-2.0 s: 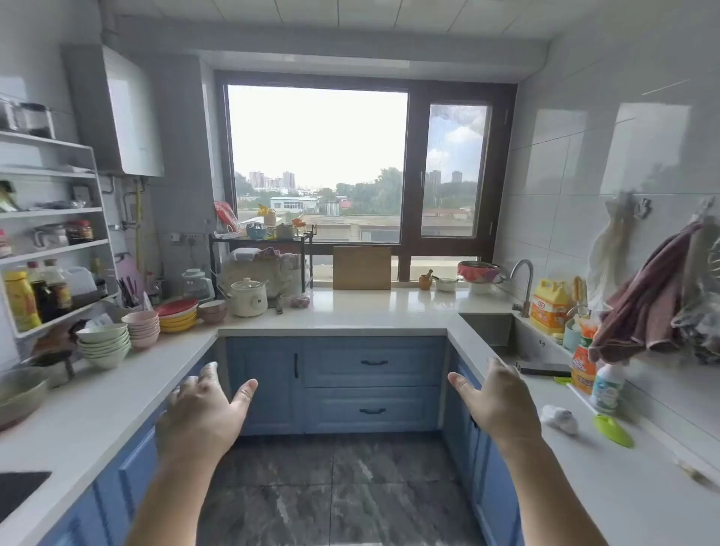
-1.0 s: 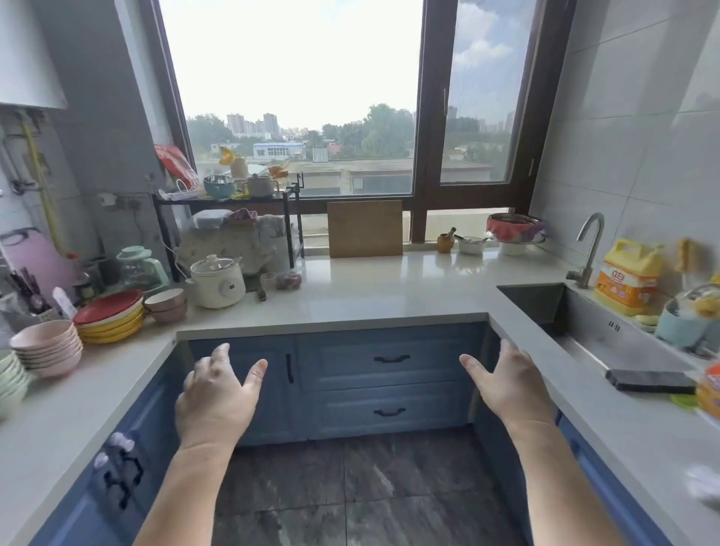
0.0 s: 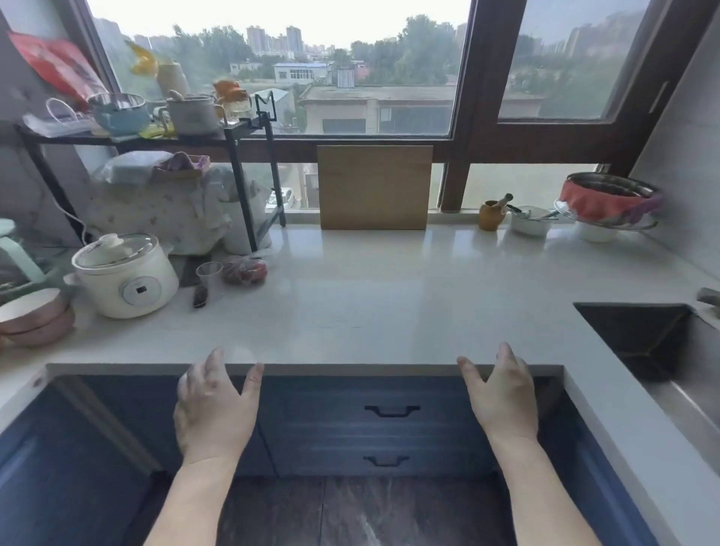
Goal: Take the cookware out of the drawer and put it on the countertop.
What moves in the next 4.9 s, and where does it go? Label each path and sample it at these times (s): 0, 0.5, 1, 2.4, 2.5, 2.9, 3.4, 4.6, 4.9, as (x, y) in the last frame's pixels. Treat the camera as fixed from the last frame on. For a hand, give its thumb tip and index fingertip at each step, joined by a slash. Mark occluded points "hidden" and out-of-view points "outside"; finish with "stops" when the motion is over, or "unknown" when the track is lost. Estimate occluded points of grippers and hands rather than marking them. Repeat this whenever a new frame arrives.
blue drawer with wire rack: (390, 408) (390, 408) (390, 409) (398, 467) (401, 475) (398, 513) outside (396, 516) (396, 516)
left hand: (256, 362)/(214, 350) (299, 372)/(270, 360) (305, 392)/(278, 384) (311, 448)/(260, 445) (311, 461)/(256, 456) (310, 521)/(247, 526) outside (421, 496)/(401, 429) (415, 498)/(405, 432)
right hand: (465, 357)/(505, 345) (413, 394)/(443, 389) (378, 413)/(395, 407) (455, 441)/(499, 433) (458, 453)/(503, 443) (469, 508)/(521, 496) outside/(537, 537) (520, 516)/(519, 446) (525, 517)/(513, 446)

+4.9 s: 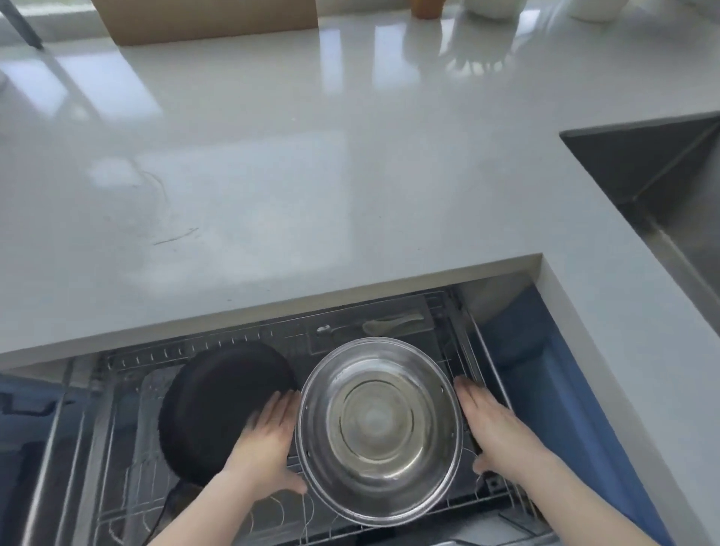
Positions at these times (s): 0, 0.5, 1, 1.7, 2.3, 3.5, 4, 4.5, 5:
stainless steel basin with black handles: (379, 430) (379, 429) (376, 420) (443, 400) (414, 203) (422, 139) stops
black frying pan: (225, 411) (225, 411) (225, 411) (225, 411) (225, 411) (225, 411) (230, 412) (235, 412) (237, 433)
left hand: (313, 479)/(297, 383) (315, 476)/(301, 374) (294, 487)/(290, 361) outside/(299, 305) (321, 233)/(332, 137) (204, 487)/(142, 416) (215, 485)/(151, 431) (215, 497)/(176, 421) (175, 532)/(171, 417)
right hand: (466, 465)/(455, 373) (447, 476)/(443, 369) (459, 480)/(457, 349) outside/(597, 311) (542, 223)/(505, 125) (314, 457)/(316, 359) (294, 433)/(284, 351) (292, 437)/(272, 362) (300, 476)/(285, 395)

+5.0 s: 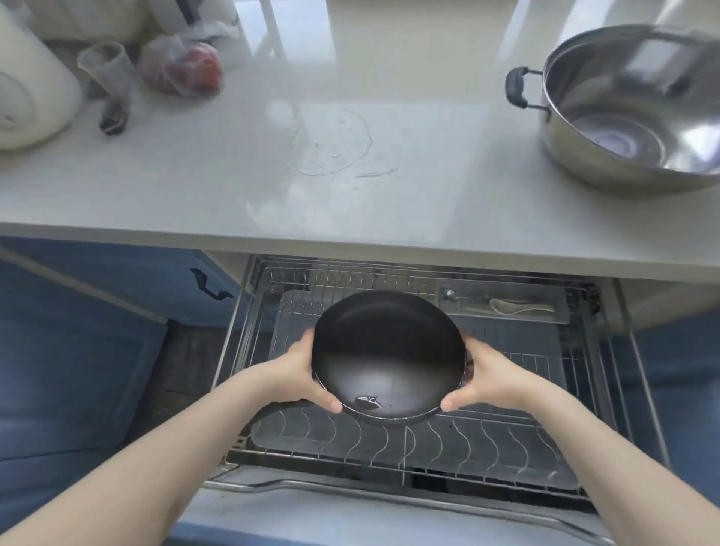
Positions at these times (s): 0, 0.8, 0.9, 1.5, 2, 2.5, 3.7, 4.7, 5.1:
blue drawer with wire rack: (411, 433) (411, 433) (411, 433) (411, 433) (411, 433) (411, 433) (409, 425) (418, 300) (420, 296)
black frying pan: (388, 356) (384, 294) (383, 240) (379, 153) (373, 148) (365, 138) stops
left hand: (341, 414)/(330, 327) (270, 399)/(259, 195) (277, 335)/(264, 150) (311, 193)/(306, 96) (309, 183)/(312, 93) (316, 205)/(283, 114) (291, 483)/(215, 489) (320, 289)/(281, 295) (317, 285)/(286, 282)
right hand: (443, 408)/(435, 338) (454, 464)/(506, 255) (441, 376)/(494, 185) (431, 189)/(439, 101) (419, 180)/(427, 108) (441, 227)/(500, 160) (583, 539)/outside (542, 297)/(628, 302) (542, 305)/(595, 308)

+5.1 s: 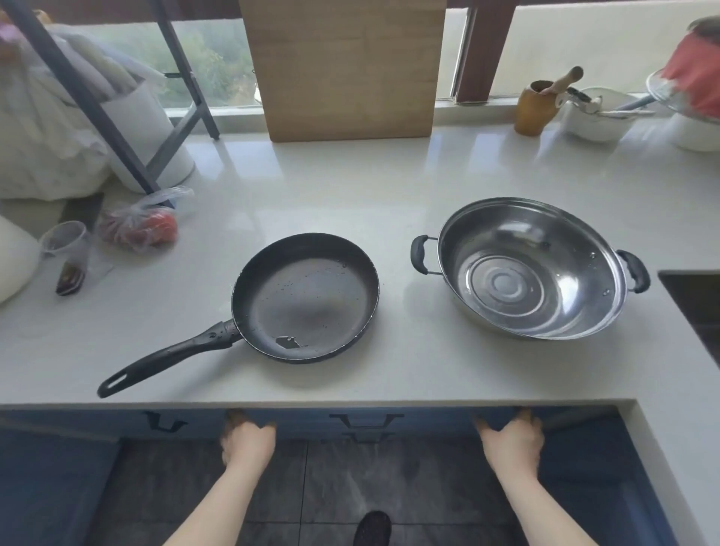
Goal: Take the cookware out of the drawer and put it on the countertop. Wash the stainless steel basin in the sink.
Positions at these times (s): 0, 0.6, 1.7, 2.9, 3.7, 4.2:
blue drawer with wire rack: (367, 420) (374, 449) hidden hidden hidden hidden
stainless steel basin with black handles: (531, 269) (531, 269) (526, 271) outside outside outside
left hand: (267, 426)/(237, 422) (328, 449)/(282, 407) (462, 287)/(434, 208) outside (717, 386)/outside (691, 377)/outside
right hand: (472, 425)/(517, 422) (540, 476)/(607, 436) (617, 318)/(629, 230) outside outside outside

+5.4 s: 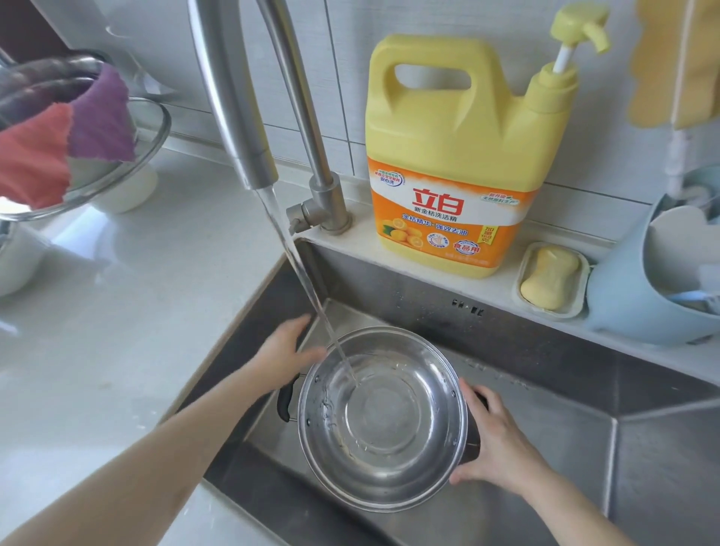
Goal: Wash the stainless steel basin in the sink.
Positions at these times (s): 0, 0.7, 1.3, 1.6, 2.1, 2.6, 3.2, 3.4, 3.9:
stainless steel basin with black handles: (382, 418) (381, 419) (361, 408) (360, 376) (337, 400) (380, 371) (445, 344) (449, 349) (388, 427)
left hand: (326, 349)/(309, 314) (308, 462)/(312, 354) (269, 387)/(296, 285) (244, 440)/(249, 273) (187, 437)/(243, 257) (278, 434)/(234, 289) (270, 367)/(132, 316) (291, 377)/(213, 282) (229, 437)/(300, 292)
right hand: (446, 484)/(460, 371) (449, 477)/(457, 369) (449, 512)/(467, 370) (493, 473)/(483, 275) (481, 519)/(471, 313) (508, 455)/(530, 319) (692, 434)/outside (651, 431)/outside (564, 530)/(505, 337)

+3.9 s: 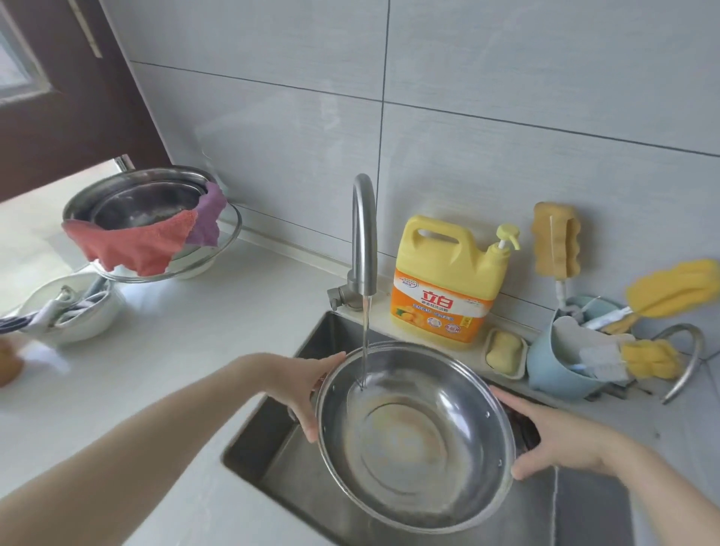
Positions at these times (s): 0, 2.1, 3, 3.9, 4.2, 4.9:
stainless steel basin with black handles: (414, 437) (372, 427) (432, 375) (388, 426) (347, 404) (404, 437)
left hand: (314, 441)/(352, 350) (268, 446)/(329, 350) (342, 384)/(324, 341) (292, 414)/(341, 354) (253, 394)/(320, 303) (284, 434)/(341, 374)
right hand: (514, 488)/(479, 385) (461, 493)/(446, 382) (528, 421)/(545, 371) (470, 488)/(453, 391) (406, 490)/(432, 382) (513, 480)/(464, 384)

